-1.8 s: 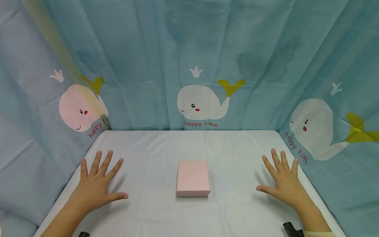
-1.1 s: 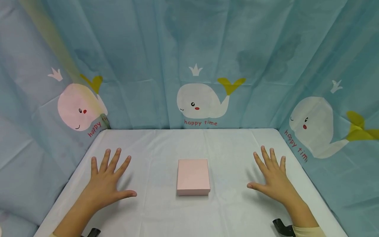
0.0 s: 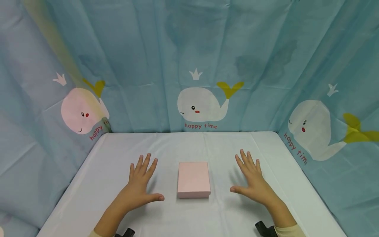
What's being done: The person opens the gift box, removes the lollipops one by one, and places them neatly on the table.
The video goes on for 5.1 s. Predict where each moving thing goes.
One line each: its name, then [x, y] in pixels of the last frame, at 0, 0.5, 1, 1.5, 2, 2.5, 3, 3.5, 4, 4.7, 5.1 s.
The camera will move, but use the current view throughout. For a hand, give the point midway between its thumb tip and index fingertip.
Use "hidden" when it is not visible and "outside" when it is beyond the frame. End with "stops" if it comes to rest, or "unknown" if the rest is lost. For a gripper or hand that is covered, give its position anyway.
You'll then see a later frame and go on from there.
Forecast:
left hand: [156, 180] [164, 179] [169, 183] [173, 185] stops
right hand: [230, 174] [220, 174] [212, 180] [208, 183] [204, 186] stops

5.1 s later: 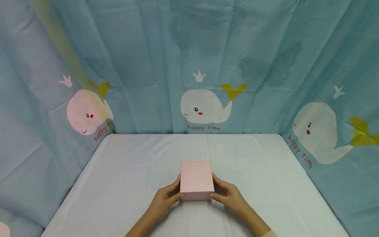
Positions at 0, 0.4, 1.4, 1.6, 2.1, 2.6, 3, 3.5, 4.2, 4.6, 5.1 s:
pink gift box lid: [197, 177] [197, 177] [195, 173] [193, 171] [188, 170] [183, 167] [182, 166] [179, 166] [169, 167] [158, 170] [143, 175]
left hand: [178, 187] [178, 187] [174, 184] [172, 182] [166, 178] [161, 177] [159, 175] [156, 173] [146, 175] [134, 176] [121, 185]
right hand: [207, 186] [208, 187] [209, 181] [207, 179] [202, 173] [198, 170] [197, 170] [195, 173] [185, 173] [171, 177] [153, 182]

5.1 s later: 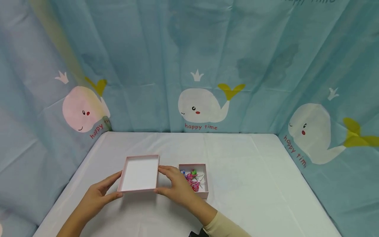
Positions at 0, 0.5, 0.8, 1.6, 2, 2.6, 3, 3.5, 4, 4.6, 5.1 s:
pink gift box lid: [140, 174] [130, 178] [132, 180] [137, 184] stops
left hand: [117, 183] [107, 186] [111, 189] [117, 193] [116, 193] [119, 185] [131, 180] [151, 179] [170, 180] [177, 182] [180, 183]
right hand: [150, 180] [138, 185] [140, 187] [144, 191] [144, 190] [141, 183] [150, 177] [173, 167] [188, 165] [191, 168] [188, 175]

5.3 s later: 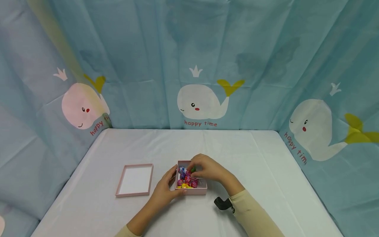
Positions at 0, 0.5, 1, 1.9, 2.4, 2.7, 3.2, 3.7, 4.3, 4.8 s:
pink lollipop: [188, 175] [188, 175] [187, 180] [195, 162] [210, 161] [213, 160] [212, 162] stops
right hand: [185, 175] [182, 180] [180, 182] [189, 164] [205, 159] [209, 158] [208, 161] [209, 161] [211, 159] [209, 157]

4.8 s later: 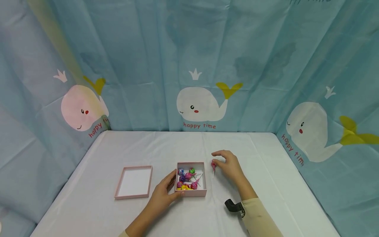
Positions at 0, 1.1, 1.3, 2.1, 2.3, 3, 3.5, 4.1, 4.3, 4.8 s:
yellow lollipop: [184, 188] [184, 188] [184, 188] [185, 188] [184, 185] [187, 172] [195, 169] [211, 157] [219, 154] [226, 157]
right hand: [209, 159] [179, 185] [178, 188] [178, 192] [178, 187] [181, 173] [190, 169] [207, 158] [215, 153] [222, 157]

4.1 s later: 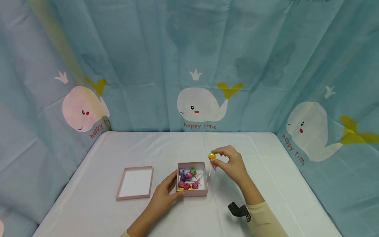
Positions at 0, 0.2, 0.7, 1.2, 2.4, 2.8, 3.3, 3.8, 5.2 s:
yellow lollipop: [211, 157] [220, 154] [227, 157] [226, 162] [222, 165] [221, 165] [223, 164] [226, 165] hidden
right hand: [208, 158] [216, 153] [223, 157] [222, 161] [221, 163] [219, 163] [219, 164] [223, 163] [188, 171]

